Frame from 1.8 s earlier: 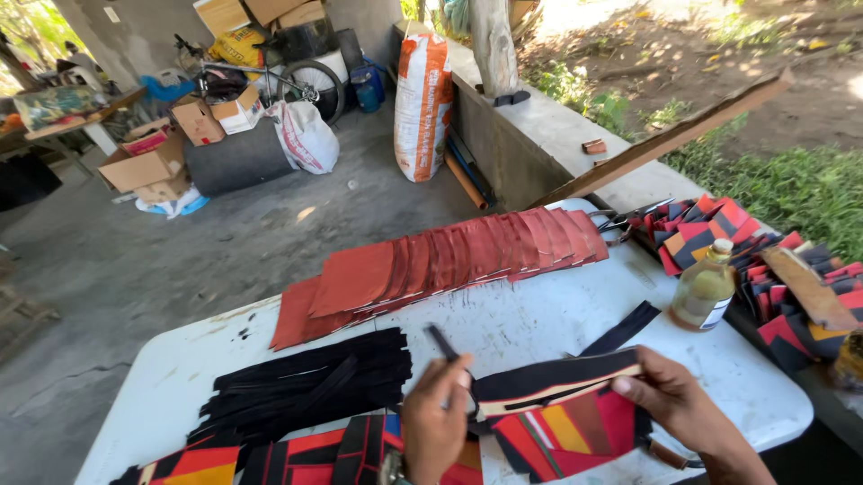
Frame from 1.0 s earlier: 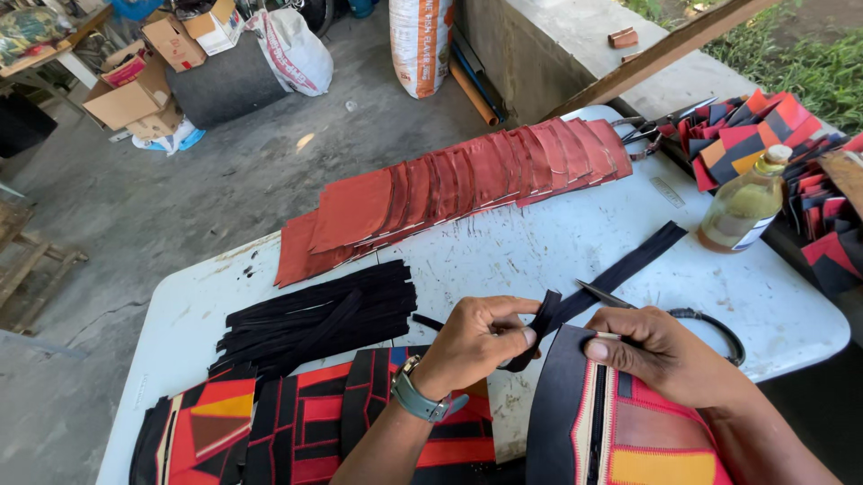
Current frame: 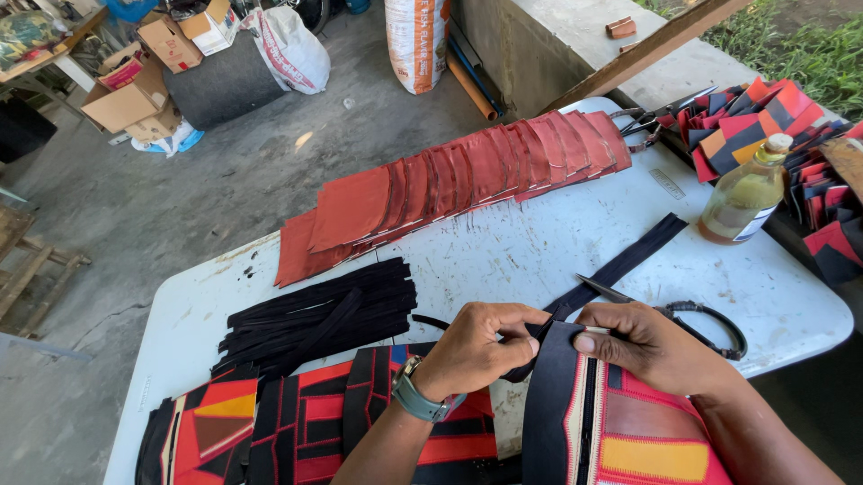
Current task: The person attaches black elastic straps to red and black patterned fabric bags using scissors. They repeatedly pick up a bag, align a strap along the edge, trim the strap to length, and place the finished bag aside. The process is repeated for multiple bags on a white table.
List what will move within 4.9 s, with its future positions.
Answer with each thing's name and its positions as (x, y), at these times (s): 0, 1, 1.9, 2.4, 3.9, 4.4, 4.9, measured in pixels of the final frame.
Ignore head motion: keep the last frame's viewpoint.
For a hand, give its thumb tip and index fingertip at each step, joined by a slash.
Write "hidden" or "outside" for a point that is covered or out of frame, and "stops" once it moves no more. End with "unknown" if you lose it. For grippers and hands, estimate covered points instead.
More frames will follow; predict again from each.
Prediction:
red and black patchwork bag panel with zip pocket: (620, 424) (624, 433) (611, 437) (649, 438) (650, 419) (644, 405) (646, 403)
narrow black zipper strip: (537, 334) (552, 335) (556, 328) (572, 339) (568, 349) (561, 353) (568, 354)
left hand: (532, 345)/(549, 324) (535, 343)/(548, 336) (555, 337)/(546, 341) (554, 353)/(574, 333) (547, 381)/(566, 361) (538, 390)/(557, 371) (537, 409)/(553, 384)
right hand: (577, 341)/(592, 351) (576, 362)/(563, 337) (573, 346)/(560, 332) (615, 332)/(602, 317) (648, 305)/(637, 286) (665, 293)/(657, 273) (674, 290)/(670, 267)

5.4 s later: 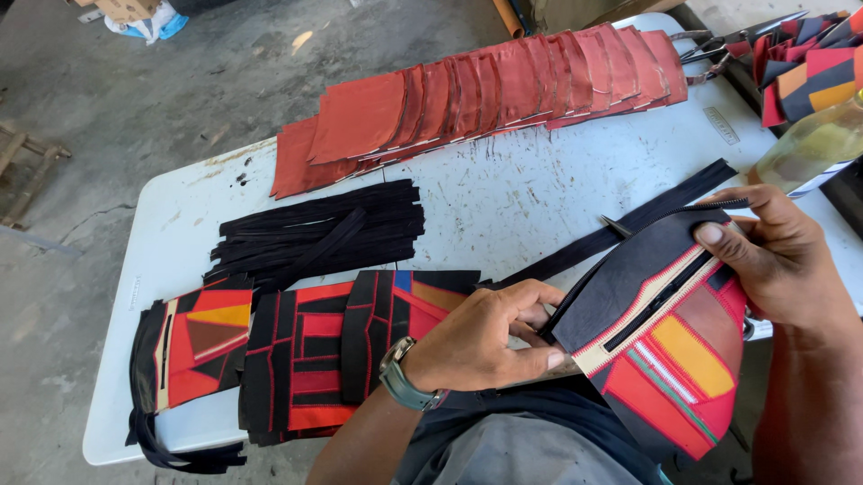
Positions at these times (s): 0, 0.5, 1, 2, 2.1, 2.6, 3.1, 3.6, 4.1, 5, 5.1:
red and black patchwork bag panel with zip pocket: (654, 330) (648, 320) (631, 316) (619, 341) (620, 340) (605, 331) (595, 336) (629, 300) (588, 314) (558, 352) (560, 353)
narrow black zipper strip: (577, 286) (568, 276) (551, 257) (575, 249) (575, 251) (601, 251) (578, 272) (573, 253) (491, 294) (478, 294) (478, 292)
large black-handled scissors: (620, 230) (620, 230) (620, 230) (620, 230) (620, 230) (620, 230) (620, 230) (620, 230) (620, 230) (690, 270) (686, 269)
left hand: (555, 357)/(564, 303) (544, 318)/(546, 286) (532, 304)/(511, 308) (567, 267)/(561, 261) (571, 265)/(563, 260) (605, 254)/(601, 247) (585, 277)/(568, 269) (536, 296)/(518, 291) (500, 263)/(493, 275) (488, 276)/(481, 267) (485, 274)/(481, 265)
right hand: (709, 232)/(711, 206) (702, 233)/(708, 206) (660, 232)/(660, 204) (620, 260)/(615, 233) (617, 261)/(610, 233) (608, 264)/(606, 254) (592, 274)/(587, 264) (668, 224)/(673, 215) (508, 363)/(501, 359) (726, 318)/(706, 256) (726, 327)/(705, 258)

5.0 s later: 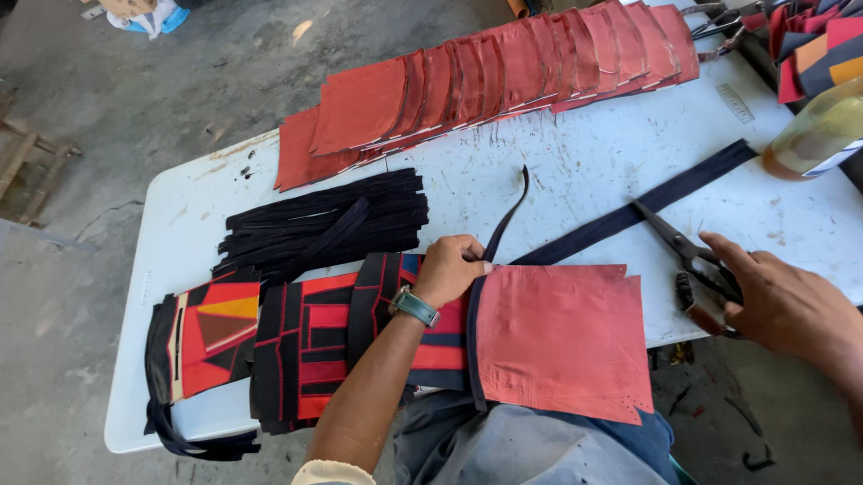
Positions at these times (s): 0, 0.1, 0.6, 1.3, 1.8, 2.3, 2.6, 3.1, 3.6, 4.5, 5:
red and black patchwork bag panel with zip pocket: (560, 339) (562, 340) (557, 338) (556, 342) (571, 338) (564, 269) (567, 350) (596, 342) (610, 357) (609, 360) (599, 369)
narrow black zipper strip: (479, 283) (479, 281) (478, 291) (481, 288) (487, 284) (545, 260) (535, 326) (564, 260) (558, 287) (566, 299) (571, 305)
large black-handled scissors: (694, 256) (690, 255) (579, 319) (579, 324) (662, 241) (700, 228) stops
left hand: (489, 265)/(482, 256) (486, 263)/(482, 254) (483, 270)/(483, 260) (483, 268)/(485, 259) (501, 271)/(500, 250) (552, 254)/(554, 261) (572, 309)/(555, 294) (546, 272)/(549, 263) (535, 291)/(541, 279) (551, 314)/(558, 295) (559, 317)/(548, 306)
right hand: (730, 304)/(711, 241) (730, 313)/(710, 243) (621, 367)/(577, 303) (597, 358)/(578, 310) (680, 284)/(676, 232) (619, 279)/(558, 265) (595, 300)/(587, 239) (578, 292)/(562, 263) (582, 305)/(568, 290) (584, 312)/(574, 310) (571, 324)/(561, 306)

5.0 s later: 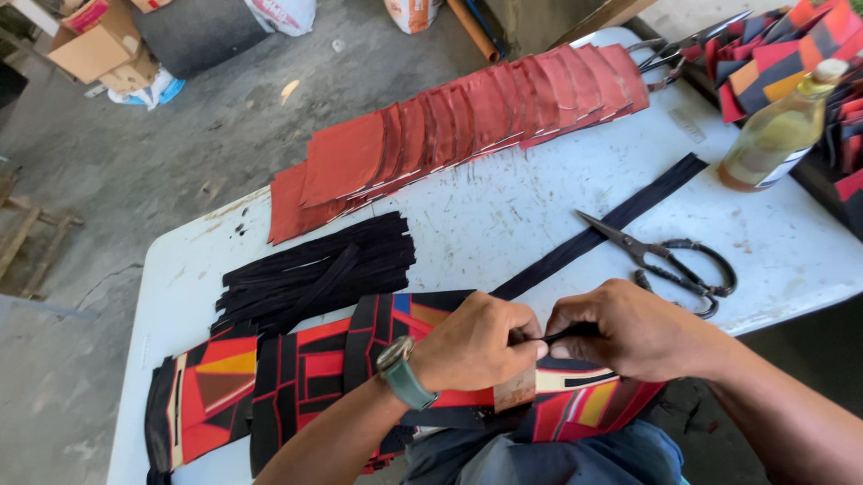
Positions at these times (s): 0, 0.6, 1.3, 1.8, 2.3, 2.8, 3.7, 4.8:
red and black patchwork bag panel with zip pocket: (587, 397) (576, 346) (551, 310) (562, 318) (550, 319) (549, 321) (550, 323) (561, 322)
narrow black zipper strip: (553, 337) (556, 300) (464, 314) (469, 314) stops
large black-handled scissors: (651, 257) (651, 257) (650, 253) (666, 269) (556, 317) (553, 314) (547, 315) (634, 275)
left hand: (543, 349)/(532, 339) (506, 302)/(497, 301) (453, 288)/(440, 299) (467, 303)/(466, 296) (464, 286)/(469, 285) stops
right hand: (555, 355)/(544, 338) (603, 336)/(576, 297) (688, 300)/(680, 250) (681, 311)/(670, 265) (585, 341)/(574, 314) (594, 345)/(570, 312) (572, 338)/(555, 310) (653, 304)/(645, 268)

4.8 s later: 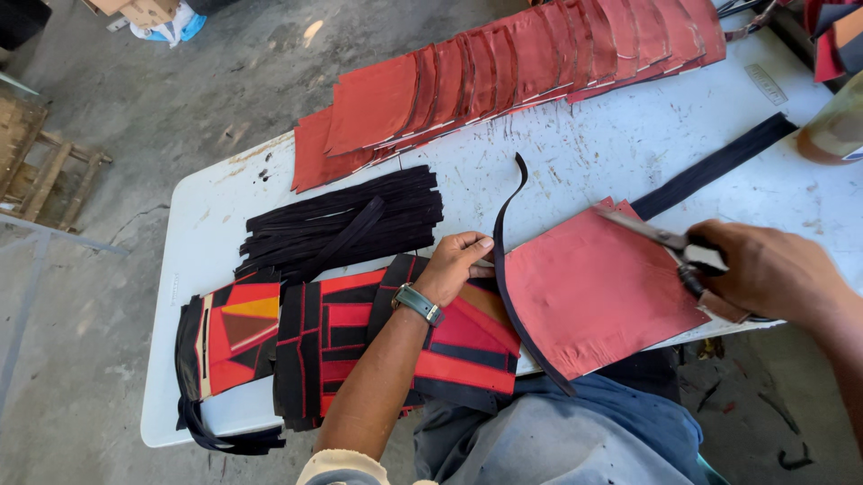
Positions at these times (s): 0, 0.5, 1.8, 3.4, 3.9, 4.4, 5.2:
red and black patchwork bag panel with zip pocket: (593, 290) (633, 145) (640, 179) (574, 307) (61, 322) (212, 348) (246, 337)
narrow black zipper strip: (500, 269) (726, 65) (544, 278) (498, 314) outside (153, 384) (196, 348)
large black-handled scissors: (681, 247) (711, 214) stops
left hand: (489, 241)/(498, 249) (579, 202)/(591, 193) (554, 292)/(562, 279) (501, 300)/(504, 269) (54, 377)/(21, 373) (177, 359)/(146, 358) (420, 229)/(412, 215)
right hand: (697, 279)/(693, 240) (692, 319)/(605, 260) (610, 221)/(612, 191) unknown

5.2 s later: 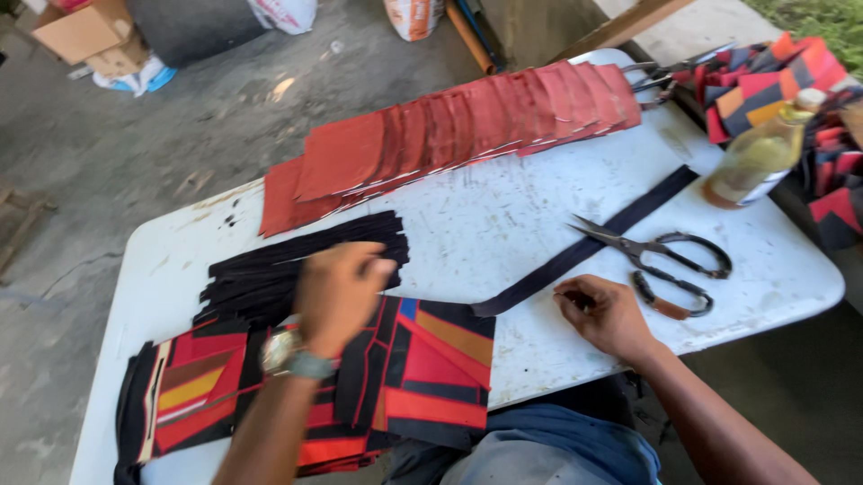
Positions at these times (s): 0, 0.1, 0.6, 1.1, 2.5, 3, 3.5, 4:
long black zipper strip: (591, 245) (591, 245) (559, 247) (514, 285) (513, 319) (558, 250) (561, 283) (481, 285)
left hand: (380, 268)/(372, 255) (477, 268)/(468, 259) (492, 280)/(491, 278) (489, 300)/(492, 297) (532, 272)/(527, 264) (433, 237)/(439, 233) (385, 236)/(387, 234) (369, 235)/(370, 233)
right hand: (560, 303)/(560, 294) (562, 302)/(562, 292) (576, 269)/(587, 245) (520, 274)/(514, 267) (541, 273)/(551, 266) (781, 220)/(792, 218) unknown

